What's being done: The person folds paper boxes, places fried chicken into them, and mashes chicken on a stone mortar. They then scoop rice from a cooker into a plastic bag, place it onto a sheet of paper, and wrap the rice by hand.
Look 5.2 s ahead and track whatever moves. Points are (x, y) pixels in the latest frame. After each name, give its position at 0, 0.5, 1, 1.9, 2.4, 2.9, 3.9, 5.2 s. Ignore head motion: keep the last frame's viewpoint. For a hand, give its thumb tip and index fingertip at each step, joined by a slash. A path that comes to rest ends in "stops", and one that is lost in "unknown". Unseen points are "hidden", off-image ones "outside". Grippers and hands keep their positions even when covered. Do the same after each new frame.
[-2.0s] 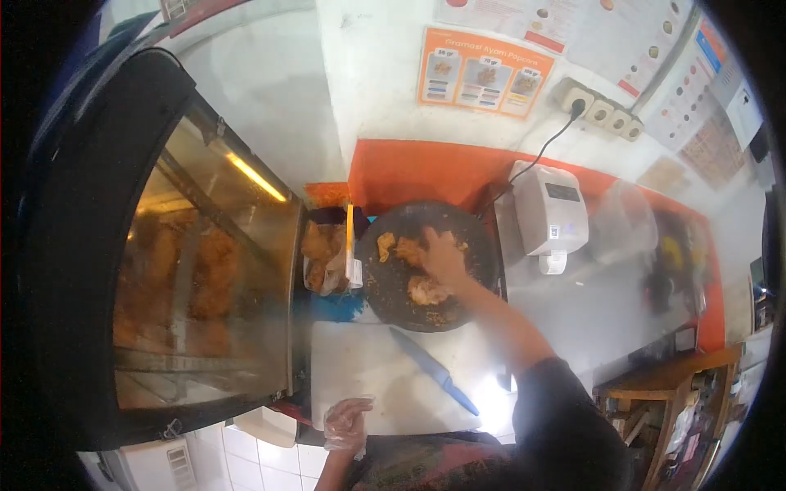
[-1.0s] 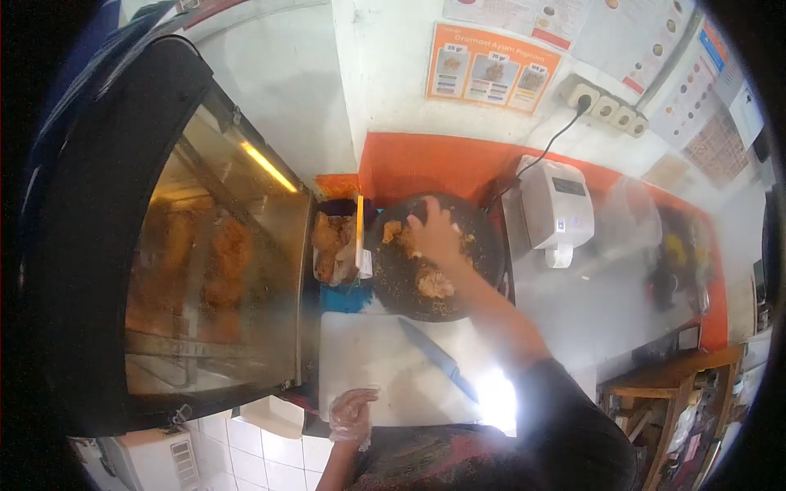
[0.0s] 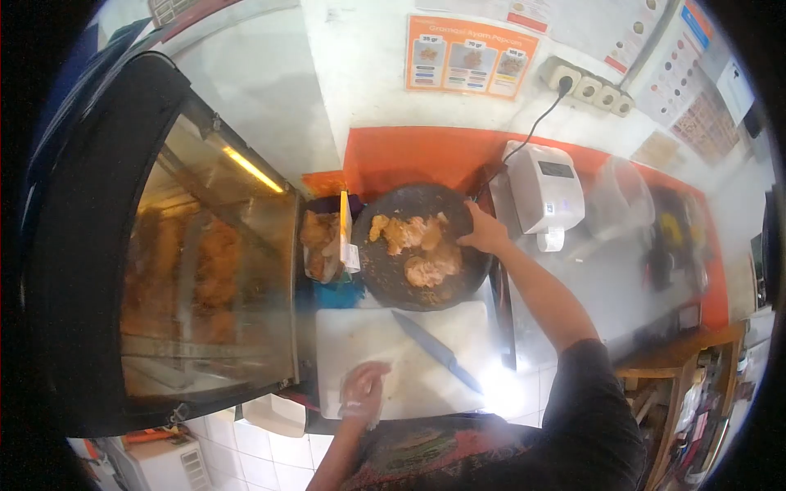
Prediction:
smashed fried chicken piece: (431, 268) (445, 268) (444, 274) (429, 295) (374, 420) (300, 418) (295, 410) (295, 410)
left hand: (379, 377)/(388, 370) (474, 251)/(423, 248) (456, 258)/(430, 249) (450, 280)/(433, 266) (356, 416)/(373, 392) (284, 418)/(282, 416) (446, 242)/(408, 215) (454, 248)/(418, 225)
right hand: (459, 242)/(467, 201) (506, 285)/(520, 264) (553, 356)/(561, 344) (543, 368)/(549, 357) (509, 368)/(514, 355) (479, 374)/(481, 358) (548, 382)/(551, 374) (539, 373)/(544, 367)

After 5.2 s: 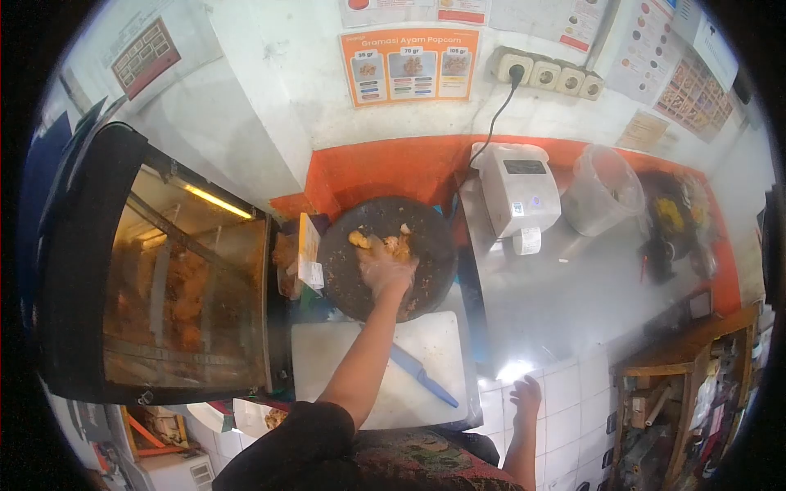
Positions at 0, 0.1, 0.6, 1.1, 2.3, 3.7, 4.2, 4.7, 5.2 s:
shredded fried chicken piece: (387, 249) (389, 249) (392, 259) (370, 272) (271, 435) (222, 408) stops
left hand: (412, 259)/(374, 239) (411, 256)/(379, 237) (408, 264)/(398, 250) (380, 266)/(384, 263) (276, 444)/(281, 415) outside/(307, 460) outside outside outside
right hand: (519, 384)/(526, 378) (519, 384)/(526, 378) (516, 382)/(521, 375) (518, 387)/(525, 378) (486, 374)/(492, 360) (312, 462)/(298, 453) (283, 477)/(277, 475) outside outside

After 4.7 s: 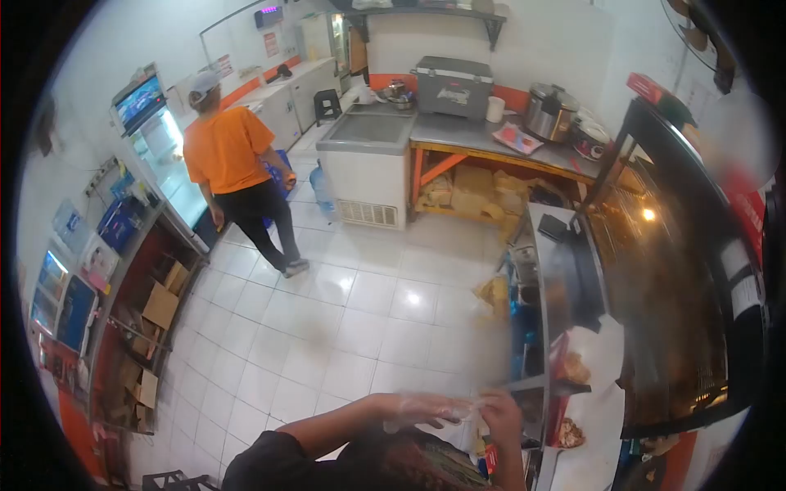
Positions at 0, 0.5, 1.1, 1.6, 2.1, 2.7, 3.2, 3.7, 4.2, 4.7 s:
orange sauce packet: hidden hidden hidden hidden hidden (527, 140) (527, 140) (527, 146) (551, 151) (551, 151)
blue plastic scoop: hidden hidden hidden hidden hidden (517, 141) (517, 141) (517, 141) (519, 136) (545, 140)
left hand: (450, 412)/(469, 408) (413, 378)/(436, 380) (541, 375)/(545, 379) (417, 331)/(415, 328) (387, 288)/(381, 287) (440, 198)/(437, 199) (457, 156)/(456, 158) (497, 124)/(498, 123) (505, 132)/(503, 133) (523, 132)/(520, 127)
right hand: (483, 410)/(484, 407) (517, 387)/(518, 379) (619, 480)/(618, 480) (667, 404)/(670, 406) (551, 278)/(556, 275) (484, 130)/(481, 127) (517, 135)/(519, 134) (533, 141)/(533, 146) (527, 137)/(529, 137) (546, 140)/(550, 140)

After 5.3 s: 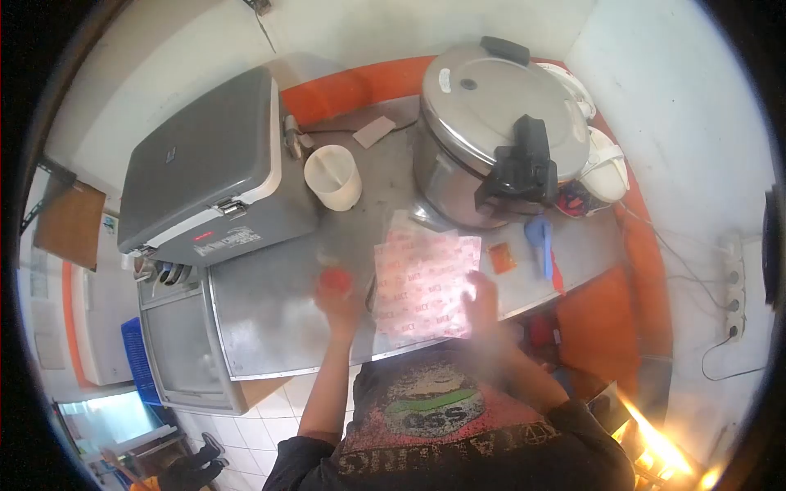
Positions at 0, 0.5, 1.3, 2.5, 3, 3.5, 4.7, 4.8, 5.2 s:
red plastic-lined rice mold: (335, 284) (335, 281) (335, 281) (335, 281) (334, 282) (308, 288) (498, 288) (514, 279) (567, 226)
pink printed wrapping paper: (425, 286) (435, 277) (462, 271) stops
white rice paddle: hidden hidden hidden (593, 137) (670, 116) (630, 147) (590, 160) (589, 157) (581, 161)
white rice cooker lid: (604, 166) (604, 166) (604, 166) (604, 174) (641, 135) stops
left hand: (363, 290)/(336, 271) (388, 283)/(381, 265) (410, 289)/(405, 266) (476, 275)/(466, 267) (351, 278)/(328, 277) (315, 277)/(309, 272) (514, 275)/(500, 264) (535, 266)/(517, 253) (579, 220)/(567, 209)
right hand: (465, 295)/(468, 276) (417, 308)/(431, 281) (616, 198)/(617, 193) (609, 149)/(605, 146) (668, 125)/(672, 122) (642, 165)/(640, 170) (599, 166)/(600, 170) (604, 166)/(603, 167) (589, 164)/(587, 163)

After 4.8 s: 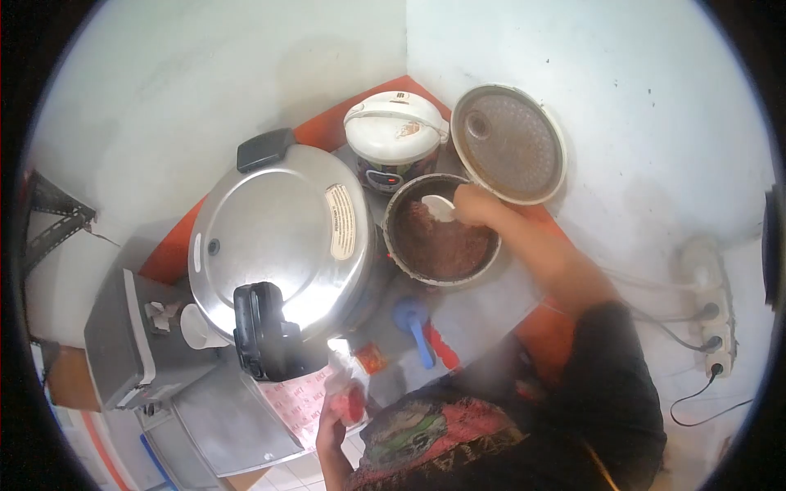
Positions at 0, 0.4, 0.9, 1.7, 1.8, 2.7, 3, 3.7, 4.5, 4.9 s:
red plastic-lined rice mold: (348, 405) (411, 325) (415, 309) (415, 308) (415, 309) (443, 234) (446, 234) (435, 262) (421, 328) (432, 237)
white rice paddle: (438, 209) (438, 210) (435, 228) (430, 231) (432, 233) (460, 241) (460, 244) (466, 219) (427, 223) (454, 227)
portion of red rice: hidden hidden hidden (413, 224) (414, 223) (441, 232) (452, 235) (430, 258) (419, 325) (438, 232)
left hand: (342, 407)/(345, 379) (406, 329)/(405, 304) (408, 313)/(413, 289) (409, 312)/(413, 287) (410, 314)/(410, 290) (428, 220)/(448, 211) (432, 211)/(455, 214) (403, 261)/(430, 240) (390, 322)/(423, 303) (417, 230)/(424, 217)
right hand: (464, 211)/(465, 211) (448, 211)/(450, 208) (443, 231)/(450, 234) (433, 233)/(439, 237) (437, 234)/(443, 240) (471, 287)/(471, 259) (476, 286)/(467, 265) (487, 237)/(488, 236) (445, 230)/(447, 238) (476, 259)/(472, 245)

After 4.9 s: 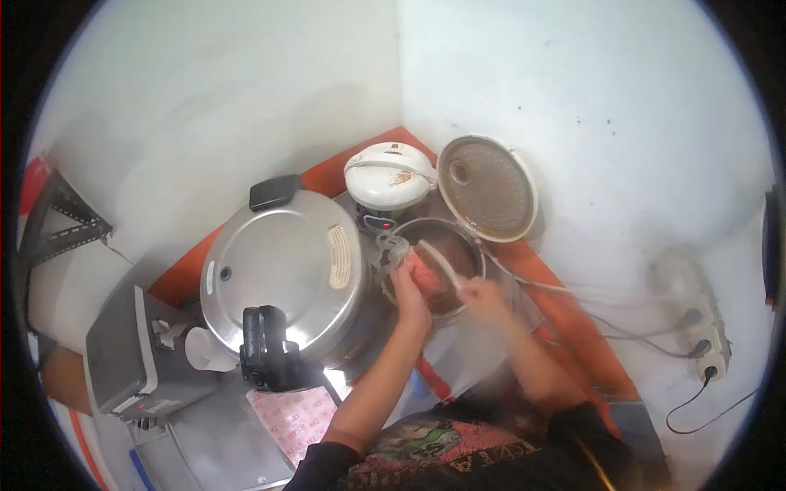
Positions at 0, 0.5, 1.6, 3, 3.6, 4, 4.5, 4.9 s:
red plastic-lined rice mold: (419, 273) (427, 280) (425, 271) (285, 430) (348, 415) (370, 413) (373, 416) (376, 418)
white rice paddle: (438, 263) (437, 286) (456, 284) (424, 298) stops
portion of red rice: (425, 269) (431, 283) (424, 267) hidden (300, 423) (300, 423) (300, 423) (302, 431)
left hand: (405, 265)/(412, 255) (409, 265)/(422, 260) (405, 270)/(416, 251) (312, 449)/(275, 428) (276, 417)/(270, 402) (279, 402)/(276, 390) (275, 424)/(277, 422) (279, 435)/(280, 429)
right hand: (457, 290)/(454, 278) (458, 318)/(447, 306) (477, 314)/(468, 306) (295, 433)/(284, 419) (348, 426)/(347, 399) (352, 403)/(346, 388) (303, 398)/(302, 396) (312, 435)/(287, 420)

